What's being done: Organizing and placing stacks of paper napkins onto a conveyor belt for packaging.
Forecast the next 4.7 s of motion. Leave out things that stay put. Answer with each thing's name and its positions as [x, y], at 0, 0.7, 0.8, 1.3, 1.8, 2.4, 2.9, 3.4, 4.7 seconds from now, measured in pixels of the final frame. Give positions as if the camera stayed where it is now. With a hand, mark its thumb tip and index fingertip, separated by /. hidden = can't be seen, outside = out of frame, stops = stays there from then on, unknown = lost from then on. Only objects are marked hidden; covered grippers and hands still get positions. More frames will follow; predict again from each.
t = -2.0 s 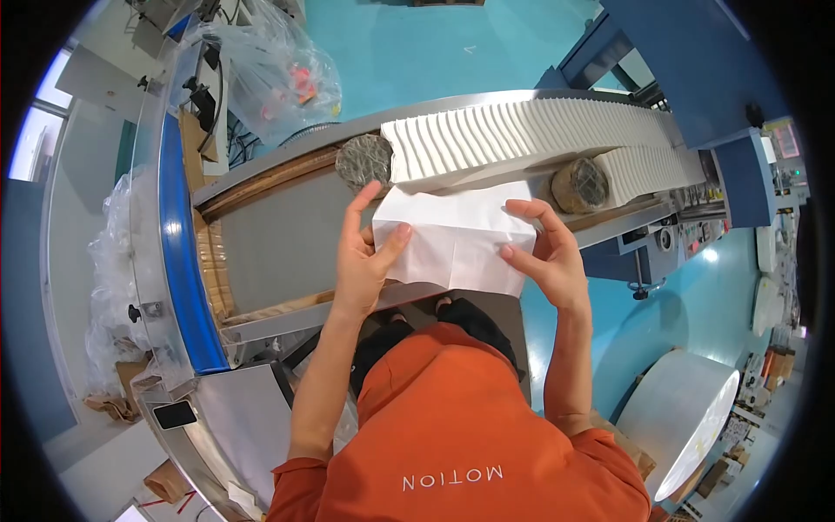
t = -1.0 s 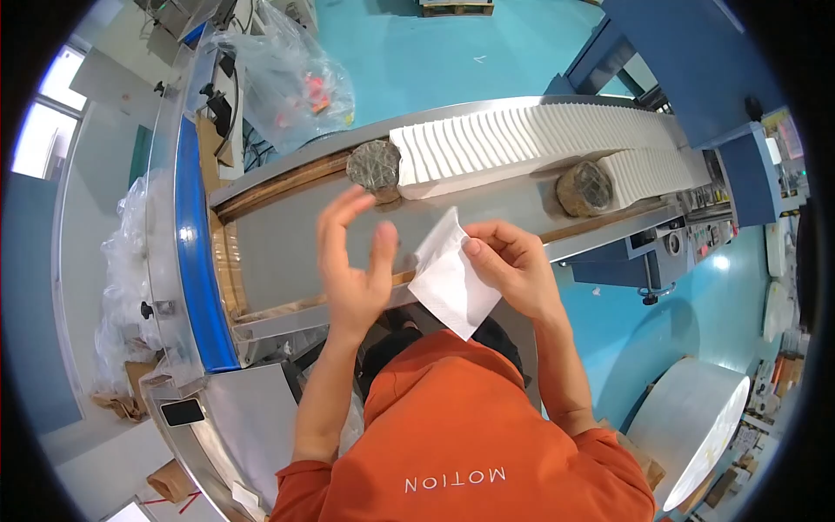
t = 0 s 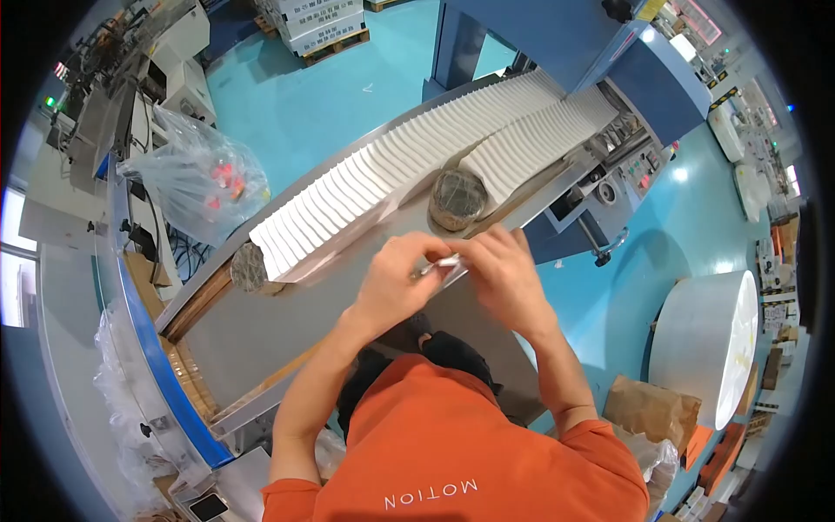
single white paper napkin: [444, 265] [461, 199] [453, 207] [454, 203] hidden hidden hidden hidden hidden
tape-wrapped cylindrical weight: [253, 268] [253, 268] [253, 268] [253, 268] [253, 268] [277, 344] stops
tape-wrapped cylindrical weight: [458, 200] [393, 250] [397, 250] [424, 232] [439, 216] [439, 216] [439, 216] [439, 216] hidden
long row of folded white napkins: [372, 179] [372, 179] [372, 179] [372, 179] [372, 179] [349, 196] [322, 218] [290, 205] outside
left hand: [435, 266]/[436, 247] [414, 275]/[377, 232] [413, 279]/[376, 233] [437, 260]/[397, 217] [388, 253]/[366, 220] [273, 324]/[268, 299] [234, 272]/[229, 269] [225, 286]/[210, 269] outside
right hand: [472, 268]/[459, 243] [477, 206]/[482, 212] [471, 214]/[476, 209] [467, 220]/[472, 211] [487, 203]/[500, 188] [482, 100]/[484, 100] [424, 122]/[428, 112] [389, 141]/[383, 131] [223, 465]/[232, 455]

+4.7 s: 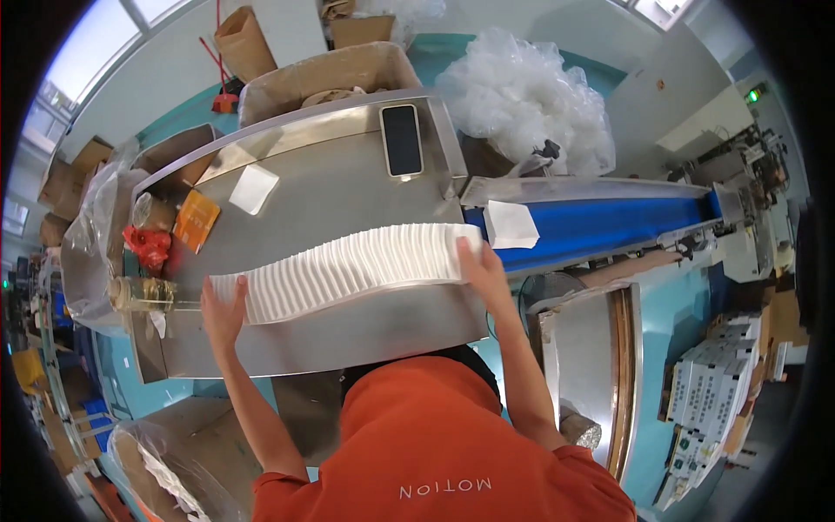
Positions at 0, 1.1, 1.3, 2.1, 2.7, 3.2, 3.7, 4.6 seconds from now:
long row of folded white napkins: [346, 268] [350, 271] [357, 260] [352, 282] [350, 278] [349, 277] [349, 281] [364, 275]
left hand: [238, 281]/[204, 277] [264, 270]/[224, 273] [266, 265]/[229, 267] [267, 286]/[226, 292] [272, 282]/[229, 291] [277, 280]/[233, 292] [275, 291]/[230, 293] [278, 283]/[232, 284]
right hand: [470, 239]/[465, 247] [475, 229]/[460, 234] [487, 261]/[484, 246] [475, 259]/[475, 251] [454, 266]/[452, 248] [457, 261]/[457, 246] [446, 265]/[449, 254] [463, 264]/[452, 274]

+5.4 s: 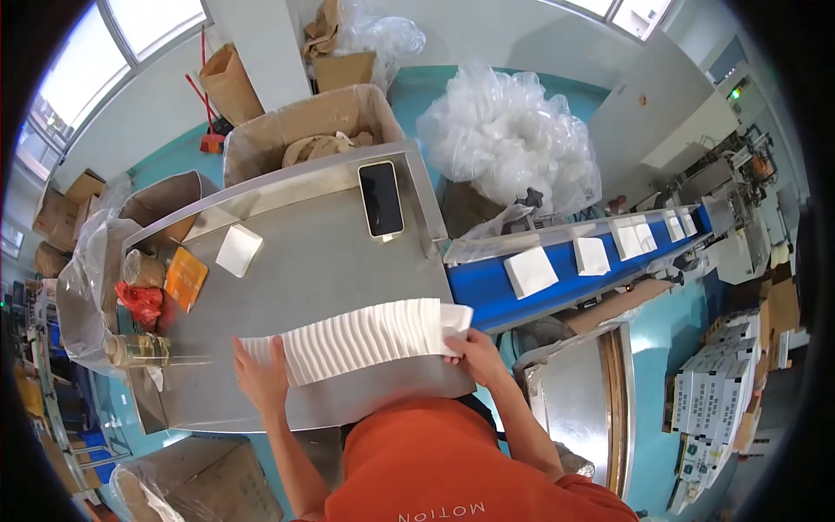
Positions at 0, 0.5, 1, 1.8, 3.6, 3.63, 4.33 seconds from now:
left hand: [274, 341]/[230, 338] [282, 343]/[237, 338] [284, 341]/[238, 335] [301, 342]/[254, 330] [319, 343]/[273, 324] [317, 342]/[271, 324] [322, 344]/[278, 321]
right hand: [451, 329]/[445, 327] [449, 328]/[442, 329] [441, 327]/[435, 330] [447, 314]/[445, 312] [431, 321]/[426, 323] [435, 319]/[424, 325] [433, 304]/[426, 312]

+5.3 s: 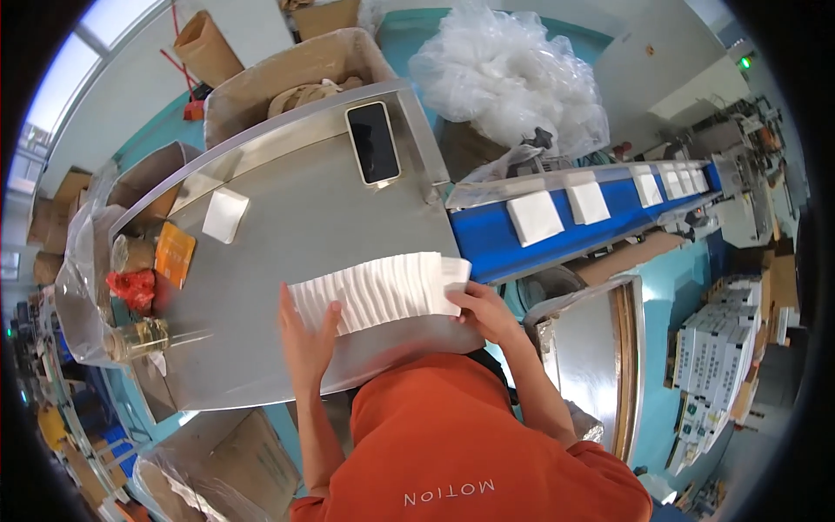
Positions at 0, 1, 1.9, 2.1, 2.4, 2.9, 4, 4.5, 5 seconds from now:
long row of folded white napkins: [376, 290] [382, 286] [382, 288] [392, 282] [383, 287] [385, 287] [398, 276] [402, 275] [393, 264]
left hand: [333, 305]/[278, 287] [350, 301]/[294, 280] [351, 302]/[292, 281] [363, 300]/[304, 277] [363, 300]/[304, 277] [374, 302]/[315, 276] [423, 285]/[361, 251] [433, 286]/[377, 247] [422, 274]/[375, 238]
right hand: [449, 294]/[444, 292] [456, 271]/[444, 284] [451, 281]/[443, 283] [452, 277]/[448, 280] [442, 278]/[446, 284] [437, 264]/[436, 261] [451, 258]/[444, 258] [454, 253]/[442, 247] [460, 272]/[457, 260]

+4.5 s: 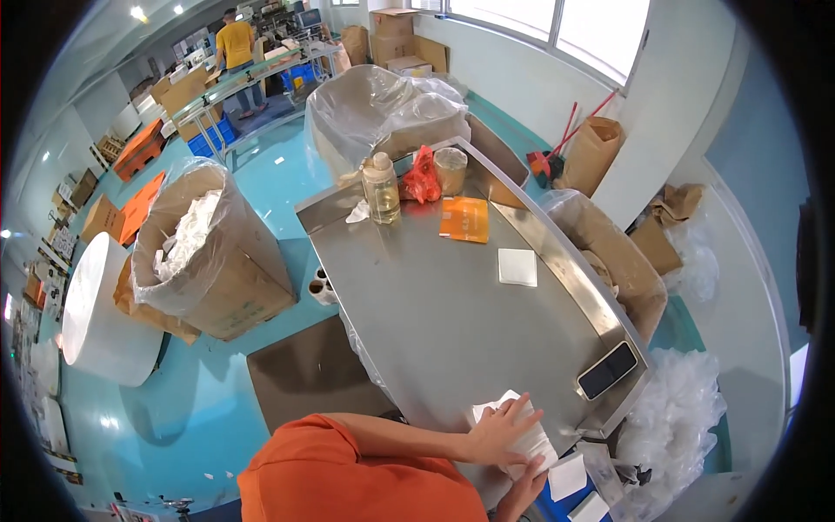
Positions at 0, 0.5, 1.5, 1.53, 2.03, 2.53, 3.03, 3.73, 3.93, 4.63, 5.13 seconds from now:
long row of folded white napkins: [517, 433] [517, 422] [508, 425] [508, 423] [509, 417] [511, 407] [508, 407] [511, 438] [517, 446] stops
small stack of white napkins: hidden hidden [580, 486] [580, 486] [589, 517] [557, 462] [581, 484] [639, 521] stops
left hand: [520, 460]/[539, 409] [527, 449]/[547, 405] [504, 454]/[538, 414] [504, 449]/[538, 410] [502, 434]/[534, 400] [508, 429]/[537, 394] [505, 426]/[535, 391] [515, 435]/[514, 399] [513, 448]/[518, 407] [515, 459]/[526, 408] [515, 468]/[529, 417]
right hand: [547, 463]/[542, 452] [521, 472]/[527, 465] [528, 452]/[516, 444] [528, 453]/[514, 445] [587, 511]/[586, 521] [526, 466]/[544, 462] [566, 505]/[560, 501] [525, 469]/[519, 462] [539, 476]/[532, 472] [534, 461]/[526, 455] [529, 460]/[520, 460]

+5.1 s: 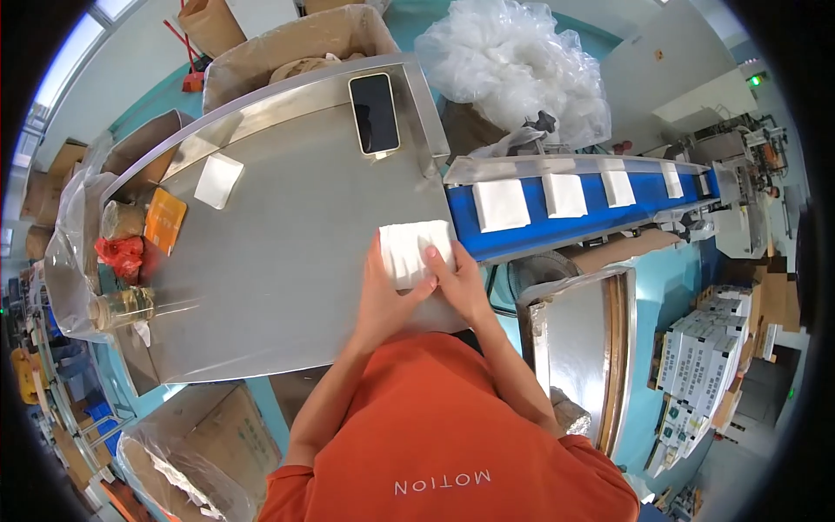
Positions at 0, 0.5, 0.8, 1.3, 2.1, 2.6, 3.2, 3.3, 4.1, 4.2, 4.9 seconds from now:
tape-wrapped cylindrical weight: [569, 414] [569, 414] [569, 414] [569, 414] [569, 414] [569, 414] [587, 438] [597, 442] [603, 480] stops
tape-wrapped cylindrical weight: hidden hidden hidden hidden [566, 482] [566, 482] [566, 482] [566, 482] [563, 485] [564, 474] [600, 441]
second row of folded white napkins: hidden hidden hidden hidden outside outside outside outside outside outside [551, 501]
left hand: [430, 278]/[379, 233] [429, 274]/[381, 231] [424, 270]/[386, 232] [425, 275]/[400, 239] [416, 295]/[407, 260] [477, 315]/[476, 288] [577, 442]/[602, 415] [584, 445]/[608, 420] [546, 483]/[578, 463] [541, 475]/[574, 456] [561, 479]/[565, 458]
right hand: [436, 249]/[437, 253] [432, 251]/[435, 247] [467, 247]/[454, 248] [461, 248]/[451, 249] [483, 247]/[474, 246] [436, 399]/[438, 388] [581, 479]/[588, 475] [589, 468]/[601, 462] [589, 491]/[592, 492] [575, 506]/[579, 507] outside

